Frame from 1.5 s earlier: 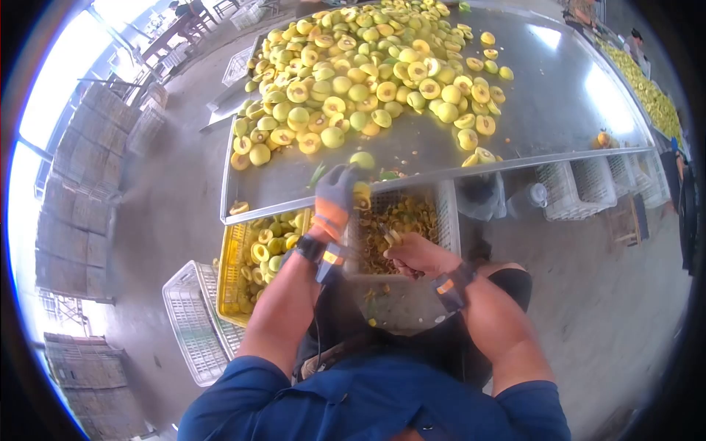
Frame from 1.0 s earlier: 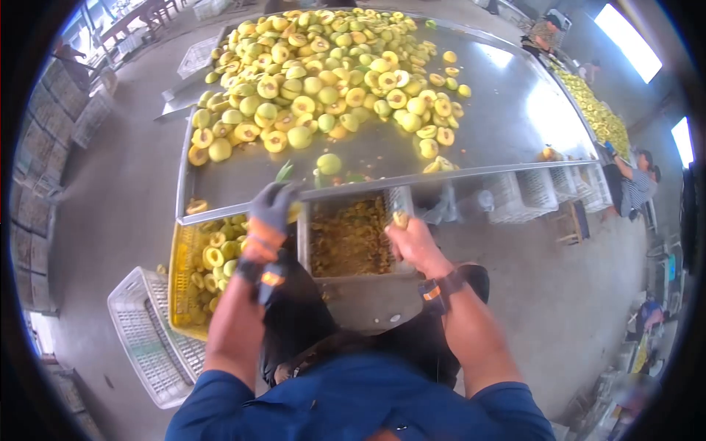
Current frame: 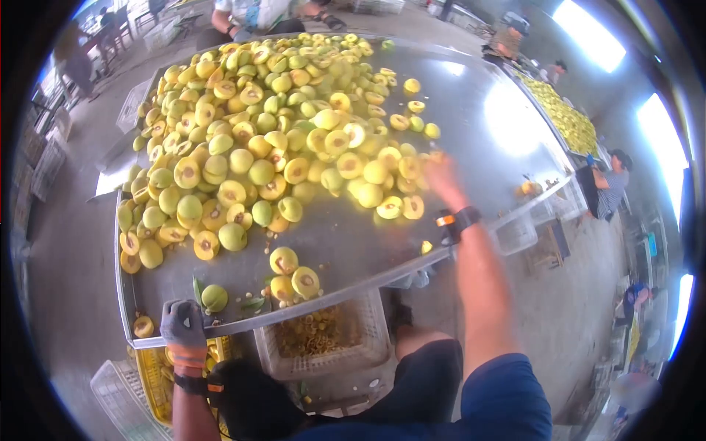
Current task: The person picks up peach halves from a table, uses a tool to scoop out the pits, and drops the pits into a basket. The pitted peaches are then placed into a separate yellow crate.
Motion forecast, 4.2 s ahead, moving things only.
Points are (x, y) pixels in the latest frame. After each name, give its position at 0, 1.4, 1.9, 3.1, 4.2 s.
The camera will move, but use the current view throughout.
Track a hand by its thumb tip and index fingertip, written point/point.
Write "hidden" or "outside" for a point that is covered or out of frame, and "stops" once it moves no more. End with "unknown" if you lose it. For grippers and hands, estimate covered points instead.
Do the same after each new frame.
pitting tool with wooden handle: hidden (332, 302) (319, 328) (309, 334) (329, 368)
yellow peach half: hidden hidden (287, 311) (302, 317) (319, 341)
left hand: (194, 309)/(192, 304) (200, 196)/(193, 181) (292, 319)/(275, 290) (293, 308)/(289, 296) (313, 331)/(317, 320)
right hand: (430, 161)/(432, 159) (325, 321)/(327, 315) (313, 343)/(308, 328) (305, 351)/(304, 342) (330, 392)/(335, 393)

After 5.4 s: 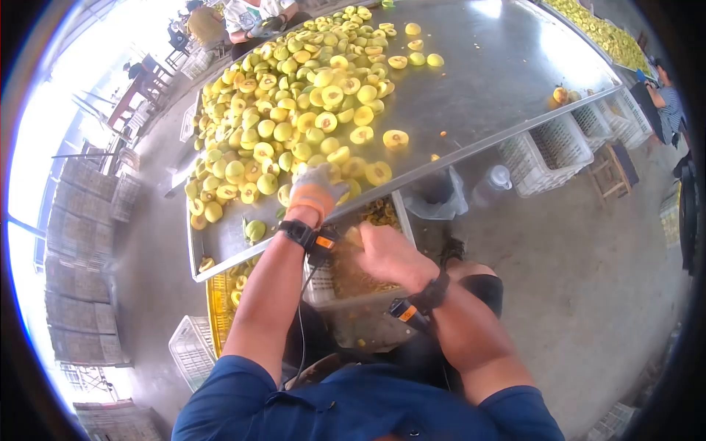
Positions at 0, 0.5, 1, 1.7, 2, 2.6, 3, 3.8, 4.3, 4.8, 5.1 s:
pitting tool with wooden handle: (352, 235) (358, 204) (352, 198) (339, 219) (331, 221) (330, 227) (333, 221) (324, 232) (321, 240) (326, 246) (327, 251)
yellow peach half: hidden (335, 192) (328, 195) (319, 205) (315, 207) (311, 216) (316, 210) (311, 217) (309, 226) (314, 230) (333, 234)
left hand: (344, 184)/(329, 169) (341, 193)/(335, 176) (328, 191)/(322, 178) (321, 209)/(313, 201) (319, 213)/(309, 206) (307, 215)/(308, 207) (309, 210)/(314, 196) (309, 217)/(311, 203) (308, 222)/(305, 204) (310, 217)/(312, 212) (323, 226)/(325, 221)
right hand: (357, 251)/(363, 241) (356, 218)/(364, 213) (347, 212)/(355, 213) (332, 233)/(341, 224) (321, 234)/(324, 230) (323, 239)/(322, 233) (328, 234)/(332, 226) (315, 245)/(317, 244) (317, 260)/(316, 262) (322, 264)/(321, 264) (321, 271)/(330, 277)

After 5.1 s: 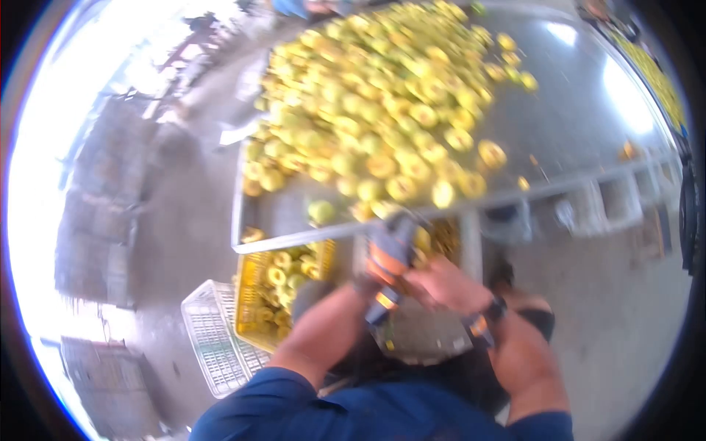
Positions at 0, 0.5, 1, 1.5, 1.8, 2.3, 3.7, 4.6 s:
pitting tool with wooden handle: (420, 259) (409, 264) (404, 277) (425, 258) (425, 256) (413, 259) (400, 257) (415, 255)
yellow peach half: (420, 239) (415, 245) (379, 230) (280, 261) hidden hidden hidden hidden
green peach half: (321, 212) (321, 212) (321, 212) (321, 212) (321, 212) (321, 212) (361, 233) (393, 234)
left hand: (412, 228)/(414, 223) (418, 225)/(424, 230) (378, 216)/(382, 206) (272, 250)/(274, 241) (248, 257)/(254, 257) (274, 262)/(275, 255) (369, 241)/(358, 215) (393, 248)/(391, 219)
right hand: (409, 279)/(417, 288) (399, 283)/(406, 288) (398, 297)/(400, 298) (420, 274)/(428, 273) (420, 273)/(428, 269) (410, 275)/(420, 269) (392, 274)/(399, 267) (410, 267)/(414, 256)

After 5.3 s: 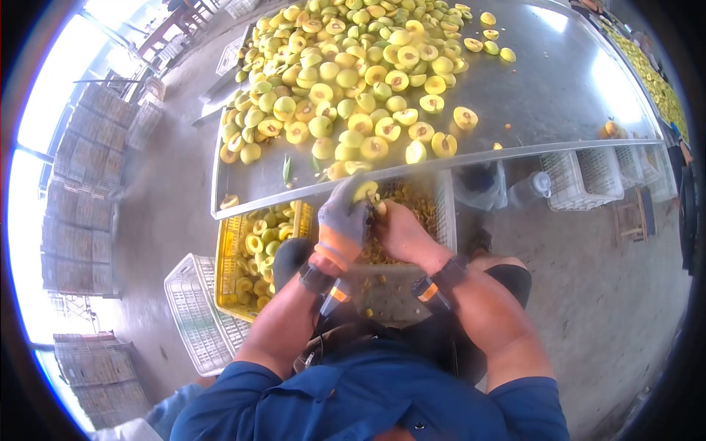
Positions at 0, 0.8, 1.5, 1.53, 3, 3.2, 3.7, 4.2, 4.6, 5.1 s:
pitting tool with wooden handle: (379, 206) (378, 212) (377, 210) (375, 210) (380, 222) (377, 221) (378, 222) (382, 215) (395, 196) (391, 189)
green peach half: (365, 192) (368, 195) (369, 195) (368, 195) (261, 232) hidden hidden hidden hidden hidden
yellow peach half: (359, 166) (359, 166) (359, 166) (359, 166) (359, 166) (359, 166) (359, 166) (361, 162) (364, 159) (378, 173)
left hand: (361, 201)/(360, 172) (360, 184)/(359, 171) (359, 187)/(365, 174) (359, 187)/(363, 174) (268, 226)/(265, 218) (247, 220)/(254, 220) (285, 191)/(282, 185) (372, 163)/(360, 157) (364, 161)/(360, 145) (374, 179)/(375, 160)
right hand: (372, 219)/(372, 217) (368, 226)/(367, 220) (371, 230)/(366, 223) (370, 228)/(366, 221) (376, 238)/(385, 237) (372, 237)/(383, 235) (375, 239)/(386, 234) (379, 229)/(384, 222) (391, 213)/(398, 206) (388, 203)/(394, 196)

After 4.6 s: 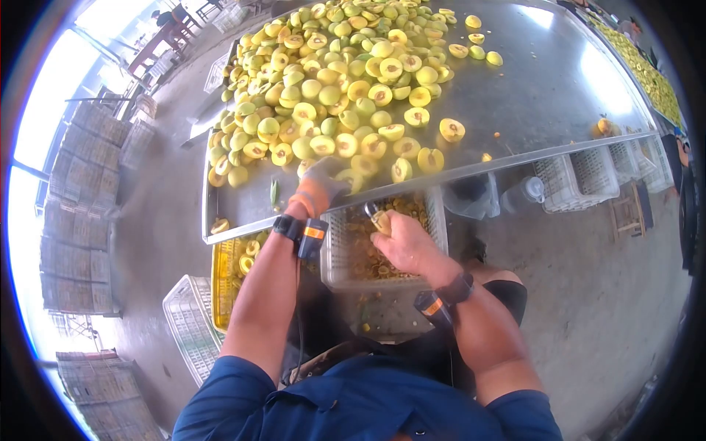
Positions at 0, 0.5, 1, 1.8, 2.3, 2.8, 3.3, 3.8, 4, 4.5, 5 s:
pitting tool with wooden handle: (379, 219) (376, 212) (367, 218) (367, 242) (368, 253) (378, 245) (370, 246) (366, 232) (365, 223) (371, 224) (379, 213)
yellow peach half: (349, 180) (362, 196) (357, 203) (364, 220) (369, 226) (288, 223) hidden hidden hidden hidden hidden
yellow peach half: hidden (330, 169) (330, 169) (330, 169) (330, 169) (330, 169) (330, 169) (315, 174) (337, 200) (358, 215) (361, 220)
left hand: (348, 183)/(344, 166) (359, 203)/(358, 183) (358, 208)/(355, 186) (365, 200)/(365, 207) (366, 202)/(370, 210) (282, 211)/(287, 204) (260, 198)/(251, 188) (307, 180)/(310, 162) (317, 197)/(336, 182) (351, 212)/(358, 200) (365, 226)/(363, 205)
right hand: (376, 236)/(383, 229) (373, 227)/(380, 218) (360, 235)/(355, 231) (359, 263)/(364, 271) (356, 276)/(363, 282) (376, 265)/(380, 259) (371, 263)/(377, 252) (361, 250)/(370, 243) (359, 239)/(367, 233) (368, 236)/(375, 225) (367, 224)/(372, 213)

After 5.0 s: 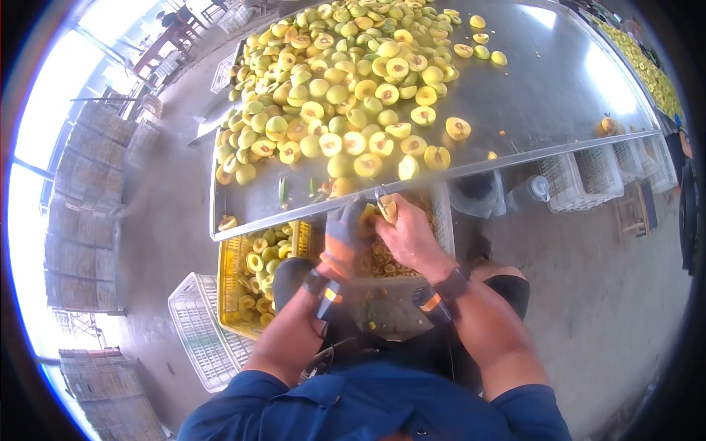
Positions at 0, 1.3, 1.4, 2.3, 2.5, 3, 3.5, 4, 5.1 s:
pitting tool with wooden handle: (387, 208) (376, 232) (377, 231) (357, 244) (356, 250) (336, 269) (387, 269) (384, 211) (335, 242)
yellow peach half: (368, 216) (361, 221) (364, 219) (362, 223) (359, 231) (334, 232) hidden hidden hidden
orange-yellow peach half: (342, 186) (342, 186) (342, 186) (342, 186) (342, 186) (342, 186) (342, 186) hidden (319, 229)
left hand: (373, 222)/(371, 201) (361, 215)/(354, 193) (357, 210)/(354, 195) (349, 212)/(350, 207) (346, 212)/(351, 209) (324, 221)/(323, 209) (231, 277)/(235, 273) (329, 186)/(318, 181) (304, 236)/(312, 209)
right hand: (375, 219)/(380, 209) (374, 250)/(372, 239) (375, 247)/(374, 238) (350, 260)/(354, 267) (346, 265)/(352, 267) (332, 288)/(338, 291) (381, 284)/(390, 290) (372, 227)/(380, 230) (330, 260)/(330, 260)

